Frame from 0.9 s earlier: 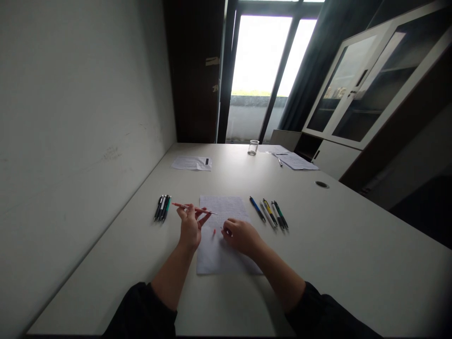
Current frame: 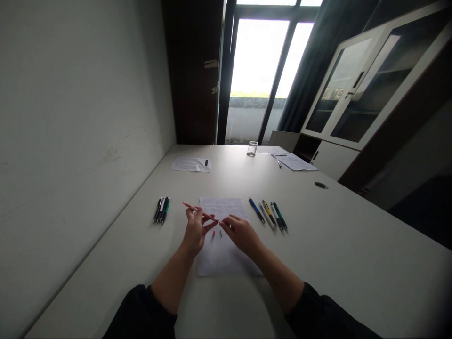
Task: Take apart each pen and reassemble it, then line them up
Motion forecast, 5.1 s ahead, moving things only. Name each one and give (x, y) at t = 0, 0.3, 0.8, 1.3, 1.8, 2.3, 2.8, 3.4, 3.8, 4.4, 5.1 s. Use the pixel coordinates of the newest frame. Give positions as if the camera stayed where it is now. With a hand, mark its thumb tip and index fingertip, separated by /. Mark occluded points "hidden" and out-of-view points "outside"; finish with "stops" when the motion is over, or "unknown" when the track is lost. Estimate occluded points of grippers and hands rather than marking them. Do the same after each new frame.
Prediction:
pink pen: (200, 212) (197, 211) (193, 210) (194, 209) (209, 214) (220, 219) (234, 218) (245, 230) (245, 230) (243, 229) (217, 219)
pen ink refill: (218, 221) (219, 221) (234, 220) (233, 232) (235, 238) stops
left hand: (202, 208)/(198, 210) (199, 207)/(196, 209) (196, 205)/(191, 208) (197, 206)/(195, 209) (210, 211)/(204, 201) (224, 221)/(214, 203) (212, 212)/(208, 205) (191, 215)/(193, 213) (191, 217)/(193, 215) (193, 218)/(195, 216) (214, 227)/(218, 218)
right hand: (222, 224)/(223, 228) (228, 225)/(229, 229) (247, 228)/(250, 235) (242, 240)/(245, 246) (240, 230)/(246, 242) (228, 240)/(231, 246) (241, 235)/(247, 243) (253, 241)/(259, 247) (255, 238)/(259, 244) (253, 239)/(254, 240) (223, 222)/(222, 221)

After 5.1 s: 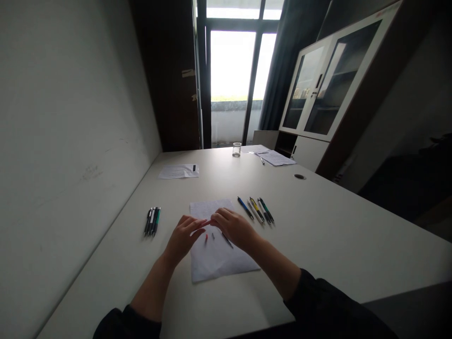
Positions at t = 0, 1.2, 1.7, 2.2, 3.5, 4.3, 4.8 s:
pink pen: (207, 222) (192, 225) stops
pen ink refill: (227, 240) (227, 235) (221, 210) (217, 214) (208, 218) hidden hidden
small pen spring: (213, 236) (213, 236) (213, 236) (213, 236) (215, 217) (211, 222) hidden
left hand: (204, 231)/(207, 221) (194, 225)/(202, 218) stops
right hand: (212, 224)/(212, 223) (229, 235)/(228, 239) (225, 211)/(225, 208) (223, 213)/(223, 211) (218, 219)/(218, 217) (214, 222)/(213, 221) (212, 225)/(212, 220)

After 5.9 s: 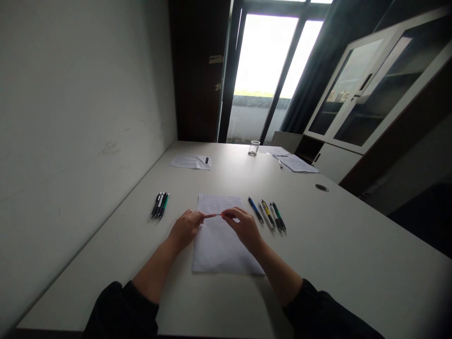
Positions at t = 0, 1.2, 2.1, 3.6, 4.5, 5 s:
pink pen: (202, 218) (208, 219) (208, 220) (211, 221) stops
right hand: (225, 216)/(223, 216) (222, 219)/(222, 223) (222, 221)/(220, 220) (223, 222)/(224, 226) stops

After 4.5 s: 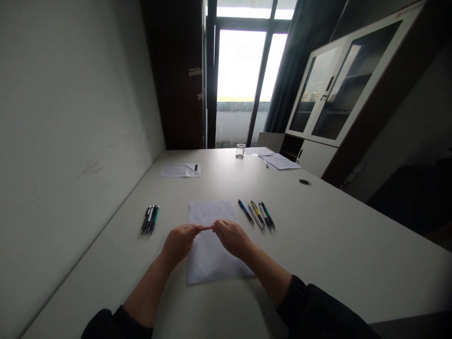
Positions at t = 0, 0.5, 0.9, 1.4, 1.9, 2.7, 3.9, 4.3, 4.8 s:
pink pen: (202, 228) (202, 228) (201, 228) (203, 228) (204, 232) (214, 248) (251, 219) (250, 219) (238, 215)
left hand: (199, 231)/(204, 229) (198, 231)/(203, 228) (197, 230)/(203, 226) (197, 230)/(204, 225) (195, 230)/(204, 226) (216, 255)/(212, 250) (204, 235)/(203, 243) (209, 242)/(212, 241) (209, 248)/(216, 241)
right hand: (214, 228)/(215, 233) (215, 228)/(216, 235) (215, 229)/(216, 234) (216, 229)/(216, 235) (215, 233)/(217, 242) (225, 252)/(221, 252) (253, 215)/(259, 200) (241, 213)/(240, 215) (227, 218)/(231, 224)

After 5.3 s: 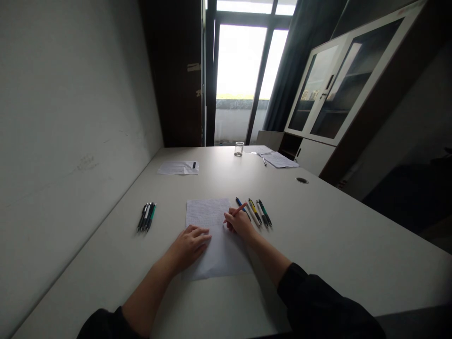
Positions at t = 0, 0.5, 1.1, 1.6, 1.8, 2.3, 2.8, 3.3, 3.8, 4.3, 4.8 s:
pink pen: (236, 213) (236, 213) (241, 209) (264, 210) (272, 210) (274, 209) (271, 208) (268, 211) stops
black click pen: (142, 217) (142, 217) (142, 217) (142, 217) (142, 217) (142, 217) (142, 217) (142, 217) (144, 214) (147, 210) (182, 215)
left hand: (206, 245)/(214, 238) (207, 245)/(214, 239) (207, 245)/(214, 238) (206, 245)/(213, 238) (206, 245)/(213, 238) (206, 245)/(213, 238) (206, 245)/(213, 238) (187, 224)/(191, 221) (146, 217)/(141, 221) (151, 213)/(147, 216) (186, 219)/(171, 199)

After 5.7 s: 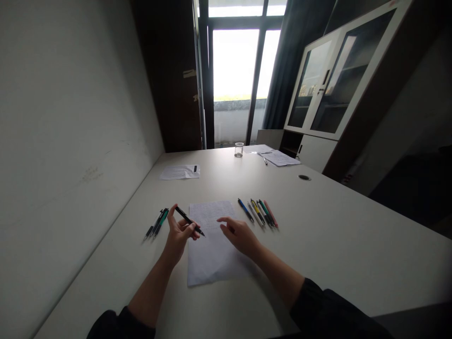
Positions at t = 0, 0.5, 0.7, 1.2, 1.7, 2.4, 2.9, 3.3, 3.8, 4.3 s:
black click pen: (189, 221) (193, 223) (193, 223) (191, 226) (185, 224) (182, 224) (182, 224) (183, 224) (182, 225) (178, 224)
metal pen tip cone: (203, 234) (208, 232) (209, 232) (210, 232) (208, 228) (205, 226) (206, 227) (217, 254) stops
left hand: (194, 224)/(177, 206) (200, 226)/(182, 208) (202, 227)/(201, 222) (202, 226)/(200, 227) (197, 224)/(195, 225) (194, 223)/(193, 224) (194, 223)/(193, 224) (193, 223)/(191, 223) (193, 222)/(194, 223) (189, 220)/(188, 221)
right hand: (223, 227)/(218, 222) (209, 233)/(211, 243) (210, 233)/(212, 244) (210, 234)/(212, 237) (206, 231)/(209, 228) (203, 229)/(207, 226) (203, 229)/(206, 224) (206, 227)/(207, 228) (205, 228)/(207, 221) (215, 243)/(213, 235)

